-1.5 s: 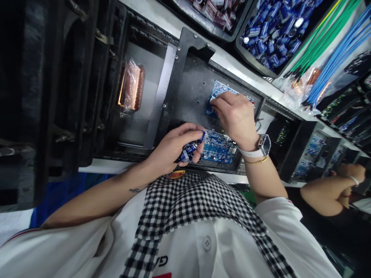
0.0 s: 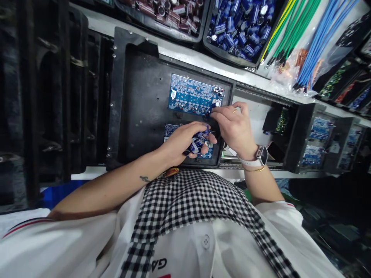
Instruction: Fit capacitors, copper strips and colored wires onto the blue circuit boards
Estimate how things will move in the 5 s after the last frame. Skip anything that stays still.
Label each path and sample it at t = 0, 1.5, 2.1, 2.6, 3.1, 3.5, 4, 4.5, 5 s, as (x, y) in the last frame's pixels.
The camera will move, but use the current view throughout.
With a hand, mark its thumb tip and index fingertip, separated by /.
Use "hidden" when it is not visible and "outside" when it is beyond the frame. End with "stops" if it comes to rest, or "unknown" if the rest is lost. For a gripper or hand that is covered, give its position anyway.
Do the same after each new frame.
handful of blue capacitors: (198, 143) (196, 140) (197, 151) (190, 159) (195, 181) (193, 179) (197, 186) (194, 179) (199, 187)
left hand: (209, 128)/(212, 131) (207, 122)/(205, 127) (207, 138)/(211, 138) (198, 146)/(202, 145) (204, 175)/(210, 177) (203, 172)/(208, 170) (203, 177)/(208, 179) (200, 169)/(207, 171) (206, 163)/(206, 183)
right hand: (217, 118)/(208, 117) (224, 118)/(221, 113) (226, 119)/(224, 115) (220, 118)/(219, 114) (213, 154)/(207, 149) (210, 156)/(202, 149) (213, 164)/(207, 158) (213, 162)/(207, 156) (217, 167)/(212, 159)

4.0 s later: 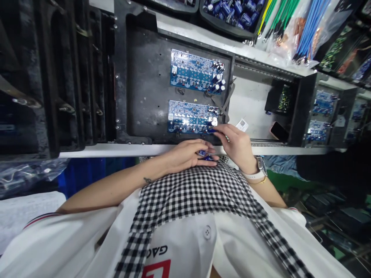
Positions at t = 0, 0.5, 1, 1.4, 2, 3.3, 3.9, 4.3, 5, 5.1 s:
blue capacitor: hidden hidden hidden hidden (254, 115) (218, 127) hidden hidden hidden hidden
handful of brown capacitors: hidden hidden hidden hidden hidden hidden (199, 111) (176, 114) (175, 111) (174, 109)
left hand: (209, 147)/(214, 147) (206, 140)/(213, 141) (210, 133)/(213, 151) (210, 139)/(217, 143) (275, 65)/(252, 55) outside (220, 87)/(211, 100) (182, 96)/(194, 96) (181, 90)/(182, 96) (182, 90)/(180, 96)
right hand: (218, 134)/(211, 130) (218, 134)/(211, 129) (222, 136)/(216, 129) (220, 129)/(216, 124) (246, 123)/(249, 115) (219, 139)/(214, 135) (218, 97)/(211, 82) (205, 81)/(200, 80) (199, 85)/(193, 79) (191, 90)/(185, 78)

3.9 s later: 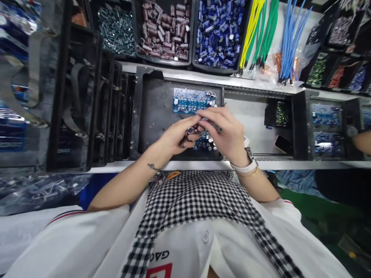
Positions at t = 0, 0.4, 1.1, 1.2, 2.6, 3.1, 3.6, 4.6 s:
handful of brown capacitors: (191, 132) (176, 135) (175, 133) (174, 132) (161, 131) (160, 134) (159, 132) (173, 178)
left hand: (205, 115)/(201, 123) (179, 121)/(190, 120) (179, 118)/(180, 121) (179, 118)/(178, 121) (173, 124)/(174, 123) (163, 119)/(169, 119) (162, 119)/(168, 114) (183, 161)/(184, 166)
right hand: (205, 121)/(198, 111) (200, 108)/(195, 107) (194, 112)/(189, 107) (187, 117)/(182, 108) (171, 115)/(164, 115) (175, 107)/(173, 108) (170, 112)/(166, 108) (200, 152)/(192, 148)

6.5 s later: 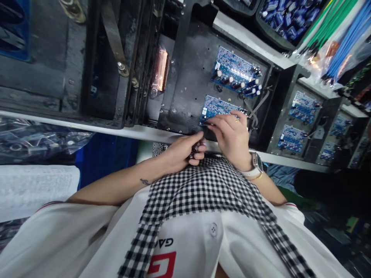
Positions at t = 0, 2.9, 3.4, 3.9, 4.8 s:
bunch of copper strips: hidden hidden (331, 75) (257, 104) (229, 48)
right hand: (211, 130)/(207, 126) (285, 125)/(277, 118) (315, 115)/(310, 102) (276, 110)/(261, 107) (253, 63)/(253, 47)

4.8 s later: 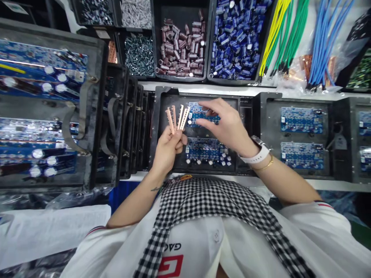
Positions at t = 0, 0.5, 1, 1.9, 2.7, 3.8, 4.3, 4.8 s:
bunch of copper strips: (177, 120) (170, 118) (171, 128) (175, 134) (164, 131) hidden hidden hidden
left hand: (187, 130)/(183, 132) (179, 128)/(177, 129) (178, 137)/(175, 140) (176, 145)/(177, 145) (172, 142)/(172, 143) unknown
right hand: (200, 120)/(197, 110) (203, 116)/(199, 119) (202, 119)/(198, 122) (202, 148)/(197, 150) (207, 157)/(199, 155) (256, 154)/(249, 150) (264, 65)/(269, 63) (289, 63)/(290, 60)

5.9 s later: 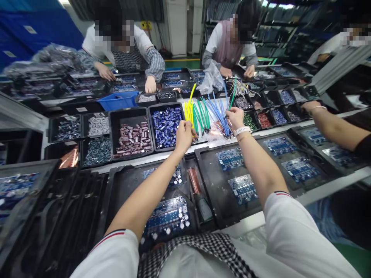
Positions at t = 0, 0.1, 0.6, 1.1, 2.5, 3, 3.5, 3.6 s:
yellow wire: (191, 102) (190, 98) (156, 150) (110, 173) (142, 189) (137, 195) stops
green wire: hidden (242, 91) (176, 159) (134, 195) (141, 193) (136, 199) stops
blue wire: hidden (236, 81) (165, 142) (96, 168) (148, 176) (147, 182) (145, 189) (145, 189)
left hand: (189, 121)/(190, 126) (190, 119)/(191, 124) (153, 175)/(155, 179) (107, 212)/(116, 215) (125, 213)/(133, 210) (123, 225)/(129, 207) (128, 225)/(131, 215) (128, 225)/(131, 215)

